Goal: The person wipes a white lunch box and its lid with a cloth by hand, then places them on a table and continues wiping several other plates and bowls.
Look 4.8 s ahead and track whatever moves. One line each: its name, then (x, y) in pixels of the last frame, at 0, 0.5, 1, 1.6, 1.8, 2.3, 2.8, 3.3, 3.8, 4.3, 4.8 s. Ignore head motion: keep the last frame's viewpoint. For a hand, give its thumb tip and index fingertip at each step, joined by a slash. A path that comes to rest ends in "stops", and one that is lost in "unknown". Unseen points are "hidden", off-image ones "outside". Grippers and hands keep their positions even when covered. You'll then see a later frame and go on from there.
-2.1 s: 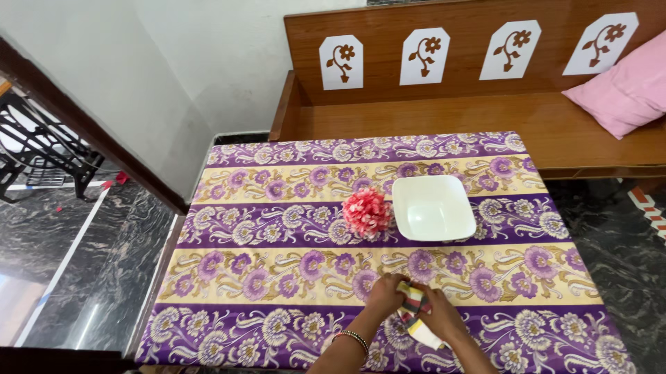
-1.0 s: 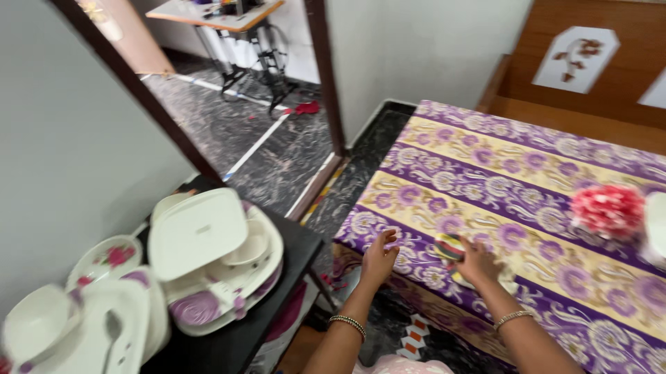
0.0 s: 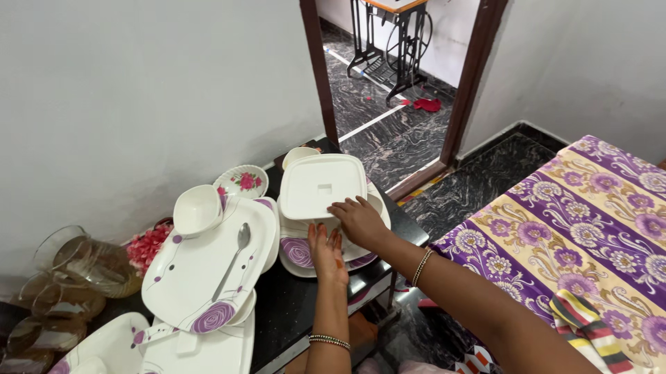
multicolored striped cloth: (588, 330) (588, 330) (588, 330) (583, 353) (568, 349) outside outside outside outside outside outside
white square lid with purple swirls: (324, 187) (329, 173) (460, 191) (617, 280) (651, 296) outside outside outside outside outside outside
left hand: (322, 228)/(313, 224) (329, 218)/(317, 205) (399, 198)/(389, 190) (569, 248)/(570, 250) (599, 261)/(595, 262) (627, 271)/(607, 270) outside outside outside outside outside
right hand: (342, 224)/(331, 207) (353, 200)/(346, 190) (522, 218)/(515, 204) (615, 336)/(608, 328) (570, 354)/(578, 336) outside outside outside outside outside outside

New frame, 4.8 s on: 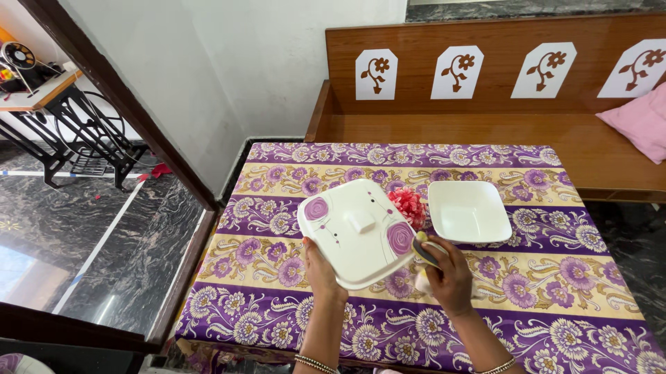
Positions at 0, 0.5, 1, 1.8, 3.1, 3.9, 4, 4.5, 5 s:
multicolored striped cloth: (424, 256) (391, 279) (387, 279) (379, 247) (399, 261) (400, 214) (395, 214) (433, 236) (417, 243)
white square lid with purple swirls: (358, 231) (353, 225) (348, 225) (374, 227) (374, 234) (395, 280) (397, 274) (395, 249) (399, 254)
left hand: (305, 240)/(316, 230) (306, 242)/(317, 237) (300, 245)/(311, 234) (332, 238)/(361, 231) (329, 241)/(345, 238) (380, 251)/(376, 249) (380, 250)/(375, 250) (348, 235)/(359, 234) (363, 243)/(378, 245)
right hand: (431, 263)/(428, 245) (383, 277)/(381, 271) (385, 272)/(377, 268) (361, 285)/(353, 258) (397, 277)/(401, 255) (382, 236)/(366, 221) (407, 217)/(395, 201) (436, 234)/(441, 208) (422, 242)/(418, 246)

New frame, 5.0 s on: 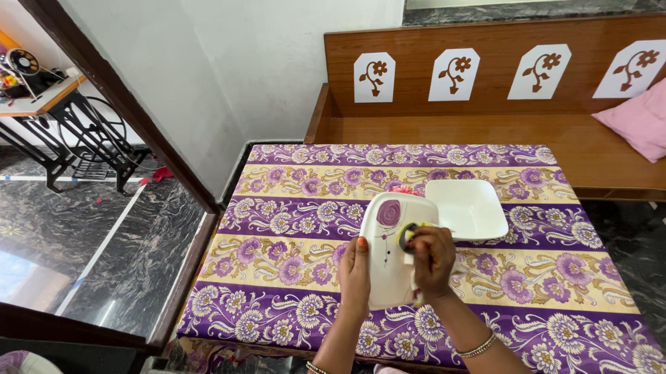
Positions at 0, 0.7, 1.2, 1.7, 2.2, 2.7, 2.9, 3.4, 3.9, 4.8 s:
multicolored striped cloth: (412, 239) (386, 252) (413, 251) (423, 204) (431, 210) (439, 240) (418, 217) (449, 228) (452, 229) (420, 240)
white square lid with purple swirls: (395, 251) (375, 229) (378, 233) (410, 253) (402, 262) (405, 253) (403, 265) (407, 244) (405, 253) (397, 264)
left hand: (361, 240)/(375, 242) (335, 237)/(349, 232) (328, 238)/(338, 235) (368, 240)/(381, 242) (378, 239)/(381, 242) (370, 240)/(376, 243) (384, 242)/(384, 249) (362, 237)/(376, 239) (374, 239)/(344, 211) (396, 243)/(379, 245)
right hand: (418, 239)/(415, 243) (383, 273)/(378, 251) (412, 274)/(404, 252) (434, 220)/(423, 200) (404, 229)/(404, 215) (449, 217)/(448, 208) (426, 223)/(424, 214) (461, 224)/(462, 214) (459, 225)/(448, 234) (423, 236)/(424, 232)

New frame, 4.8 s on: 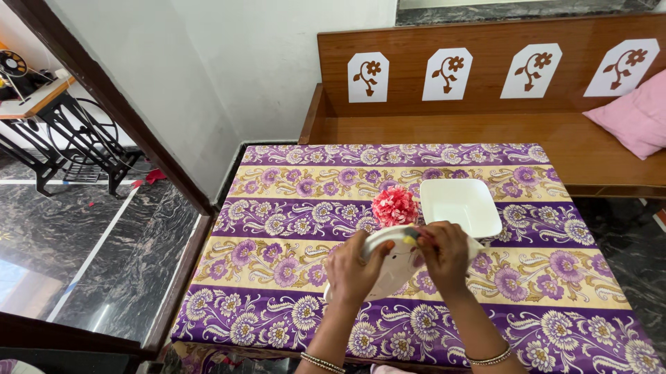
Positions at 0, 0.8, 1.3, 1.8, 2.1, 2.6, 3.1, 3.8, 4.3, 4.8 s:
multicolored striped cloth: (414, 239) (412, 243) (417, 236) (401, 242) (429, 228) (430, 254) (434, 253) (426, 266) (385, 254) (401, 237)
white square lid with purple swirls: (391, 264) (389, 268) (385, 266) (384, 273) (387, 274) (379, 253) (382, 259) (361, 239) (381, 245) (387, 255)
left hand: (390, 243)/(373, 245) (383, 243)/(367, 251) (354, 239)/(357, 253) (368, 241)/(363, 256) (363, 241)/(363, 255) (320, 238)/(334, 241) (323, 232)/(338, 242) (297, 246)/(303, 237) (326, 242)/(334, 236) (334, 244)/(343, 238)
right hand: (417, 235)/(418, 231) (413, 234)/(414, 228) (420, 235)/(421, 227) (397, 239)/(400, 231) (391, 242)/(393, 233) (445, 234)/(430, 236) (446, 229)/(434, 226) (438, 241)/(445, 231) (375, 271)/(377, 256) (383, 231)/(393, 237)

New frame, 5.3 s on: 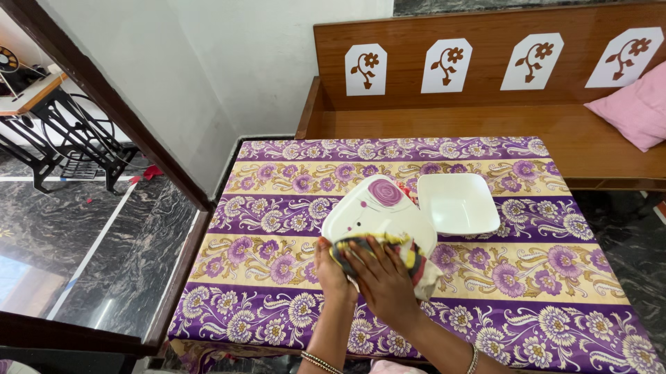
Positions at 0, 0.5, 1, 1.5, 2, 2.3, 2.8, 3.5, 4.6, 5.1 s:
multicolored striped cloth: (387, 255) (382, 255) (386, 224) (381, 245) (401, 266) (411, 244) (403, 221) (442, 262) (443, 255) (399, 268)
white square lid with purple swirls: (381, 226) (371, 219) (393, 218) (386, 223) (377, 235) (378, 246) (391, 279) (387, 248) (395, 279) (392, 285)
left hand: (319, 242)/(325, 235) (318, 237)/(322, 230) (341, 237)/(345, 224) (335, 240)/(337, 232) (311, 238)/(319, 231) (318, 235)/(332, 231) (340, 241)/(353, 242) (326, 235)/(338, 232) (363, 293)/(357, 271) (353, 276)/(352, 280)
right hand: (359, 275)/(350, 249) (373, 281)/(368, 256) (350, 242)/(346, 210) (357, 268)/(356, 241) (388, 292)/(385, 275) (415, 248)/(413, 223) (369, 253)/(351, 236) (450, 225)/(438, 242) (458, 239)/(448, 254) (368, 279)/(370, 257)

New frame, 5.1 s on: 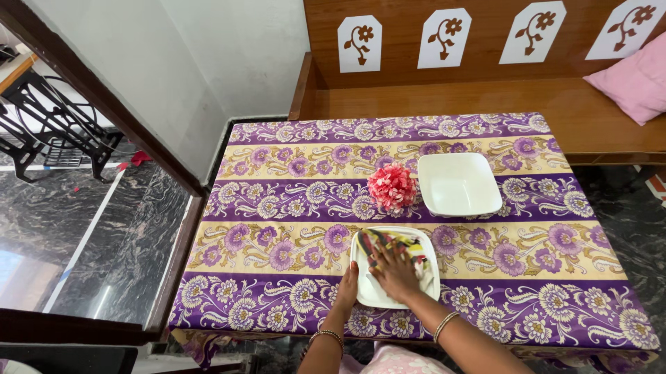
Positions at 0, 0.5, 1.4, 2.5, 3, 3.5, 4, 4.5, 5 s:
multicolored striped cloth: (401, 252) (395, 278) (416, 284) (399, 272) (391, 254) (362, 243) (375, 234) (405, 258) (375, 281)
white square lid with purple swirls: (393, 269) (397, 266) (395, 271) (380, 253) (377, 254) (380, 256) (376, 259) (380, 257) (382, 256)
left hand: (354, 262)/(353, 265) (355, 263)/(363, 264) (359, 263)/(360, 265) (344, 255)/(344, 256) (343, 256)/(340, 256) (347, 260)/(346, 256) stops
right hand: (370, 264)/(371, 242) (378, 320)/(371, 288) (396, 280)/(398, 274) (395, 308)/(376, 285) (407, 258)/(401, 245) (355, 265)/(356, 236) (367, 254)/(365, 230) (414, 277)/(404, 254) (382, 292)/(383, 285)

